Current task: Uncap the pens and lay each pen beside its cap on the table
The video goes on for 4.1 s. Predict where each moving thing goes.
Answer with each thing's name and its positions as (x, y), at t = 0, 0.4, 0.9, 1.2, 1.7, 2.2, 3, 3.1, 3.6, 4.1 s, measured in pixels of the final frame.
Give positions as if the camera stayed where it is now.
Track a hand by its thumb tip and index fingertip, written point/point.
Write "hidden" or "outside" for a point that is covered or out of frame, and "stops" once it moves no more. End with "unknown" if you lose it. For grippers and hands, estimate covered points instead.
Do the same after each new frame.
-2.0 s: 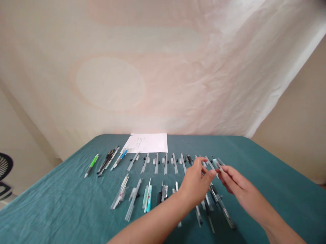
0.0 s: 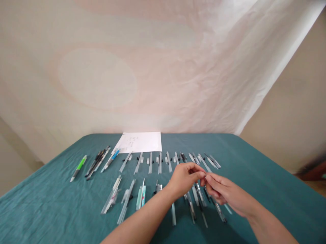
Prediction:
white and pale blue pen: (207, 176) (202, 179) (200, 176) (200, 175) (199, 174) (200, 174) (203, 171) (199, 173) (200, 173) (203, 175)
thin ink refill: hidden hidden hidden hidden hidden hidden (194, 170) (196, 171) (199, 176) hidden
left hand: (205, 175)/(207, 176) (193, 167)/(193, 169) (192, 164)/(188, 173) (190, 167)/(191, 169) (190, 170)/(190, 169) (191, 166)/(188, 171) (185, 163)/(186, 165) (188, 166)/(189, 168) (197, 177)/(196, 174) (201, 180)/(195, 175)
right hand: (208, 176)/(203, 187) (206, 179)/(206, 191) (202, 179)/(202, 184) (205, 176)/(200, 183) (204, 176)/(201, 181) (203, 177)/(203, 176) (206, 173)/(202, 174) (202, 176)/(199, 177) (201, 176)/(197, 178) (201, 179)/(197, 179)

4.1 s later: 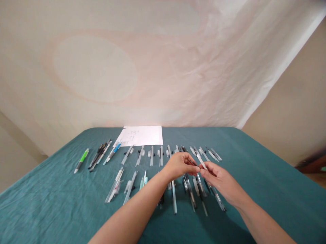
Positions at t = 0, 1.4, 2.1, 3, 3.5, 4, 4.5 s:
white and pale blue pen: (204, 167) (234, 190) (232, 190) (230, 191) (225, 189) stops
left hand: (202, 171)/(196, 166) (198, 166)/(200, 168) (198, 168)/(200, 169) (197, 168)/(199, 169) (198, 168)/(199, 169) (197, 167)/(199, 169) (175, 143)/(175, 151)
right hand: (202, 170)/(198, 171) (223, 182)/(229, 190) (228, 174)/(230, 178) (230, 184)/(227, 183) (231, 186)/(226, 184) (231, 186)/(228, 185) (218, 165)/(221, 172)

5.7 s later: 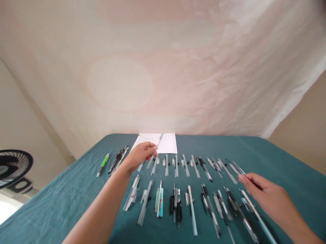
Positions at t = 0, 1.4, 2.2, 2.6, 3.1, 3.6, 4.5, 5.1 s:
white pen with pale blue end: (155, 149) (190, 174) (197, 179) (197, 187) (195, 182) (192, 178) (193, 179) (194, 181)
left hand: (155, 150)/(156, 152) (188, 169)/(186, 176) (190, 167)/(194, 170) (186, 164)/(188, 167) (181, 161)/(184, 161) (180, 160)/(182, 160) (180, 160)/(183, 161) (181, 161)/(183, 163)
right hand: (241, 181)/(242, 185) (194, 179)/(193, 183) (196, 173)/(190, 181) (194, 180)/(191, 189) (194, 175)/(191, 186) (193, 176)/(193, 184) stops

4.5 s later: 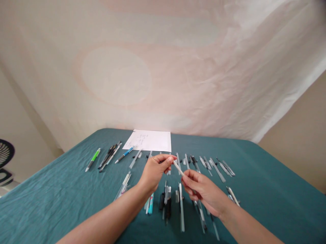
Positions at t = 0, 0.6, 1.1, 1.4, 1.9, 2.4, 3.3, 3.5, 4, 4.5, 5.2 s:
white pen with pale blue end: (185, 178) (186, 180) (190, 177) (187, 179) (212, 165) (247, 193) (250, 205) stops
clear pen cap: hidden hidden hidden hidden hidden hidden hidden hidden hidden (185, 182) (196, 188)
thin ink refill: hidden hidden (158, 150) (184, 181) (218, 166) (233, 187) (260, 223) stops
left hand: (174, 158)/(176, 159) (174, 159)/(177, 162) (152, 140)/(154, 140) (178, 163)/(179, 166) (179, 165)/(180, 166) (180, 167)/(180, 167) (182, 171)/(181, 171) (182, 171)/(181, 171) (196, 197)/(192, 194) (191, 185)/(191, 184) (195, 186)/(191, 185)
right hand: (186, 175)/(185, 182) (185, 174)/(184, 182) (189, 171)/(185, 178) (187, 172)/(183, 179) (211, 167)/(212, 173) (246, 194)/(251, 204) (251, 207)/(256, 212) (253, 204)/(257, 209) (201, 197)/(192, 191) (234, 181)/(231, 183) (223, 191)/(218, 184)

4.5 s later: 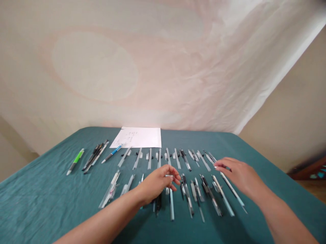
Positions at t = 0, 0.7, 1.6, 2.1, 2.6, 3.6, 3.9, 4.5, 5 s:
clear pen cap: (170, 176) (180, 180) (230, 180) (227, 180) stops
blue pen barrel: (116, 150) (116, 150) (116, 150) (116, 150) (116, 149) (172, 176) (165, 188) (172, 197) (171, 187)
gray pen grip with white tip: (107, 158) (107, 158) (107, 158) (107, 158) (119, 163) (156, 180) (151, 187) (156, 192) (155, 185)
left hand: (178, 178)/(178, 178) (181, 179)/(178, 178) (177, 172)/(172, 187) (180, 180)/(169, 192) (117, 144)/(119, 145) (157, 184)/(163, 180) (150, 191)/(157, 185) (149, 193)/(151, 195) (150, 183)/(148, 193)
right hand: (216, 170)/(214, 172) (207, 180)/(203, 174) (229, 178)/(237, 186) unknown

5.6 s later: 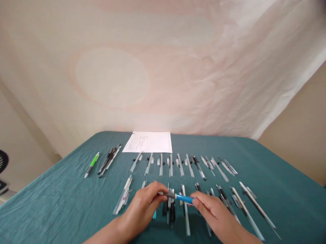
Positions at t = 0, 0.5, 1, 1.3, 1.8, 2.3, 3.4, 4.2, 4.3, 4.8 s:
blue pen barrel: (186, 199) (185, 199) (186, 198) (186, 197) (200, 184) (197, 207) (192, 223) (190, 225) (190, 228) (190, 223)
gray pen grip with white tip: (170, 195) (168, 194) (167, 195) (165, 189) (153, 176) (157, 180) (167, 197) (166, 197) (168, 200) (124, 166)
thin dark ink refill: hidden hidden hidden hidden (169, 179) (180, 193) (177, 206) (176, 207) (176, 211) hidden
left hand: (165, 196)/(167, 193) (165, 194)/(165, 197) (164, 189)/(163, 199) (165, 190)/(163, 187) (154, 176)/(154, 176) (157, 179)/(157, 179) (166, 190)/(167, 192) (169, 192)/(169, 192) (170, 193)/(171, 195) (132, 158)/(128, 160)
right hand: (193, 202)/(192, 212) (193, 204)/(190, 209) (194, 204)/(189, 205) (195, 202)/(190, 204) (201, 194)/(197, 191) (195, 204)/(192, 209) (185, 223)/(190, 233) (184, 228)/(195, 240) (183, 230)/(194, 241) (183, 224)/(190, 232)

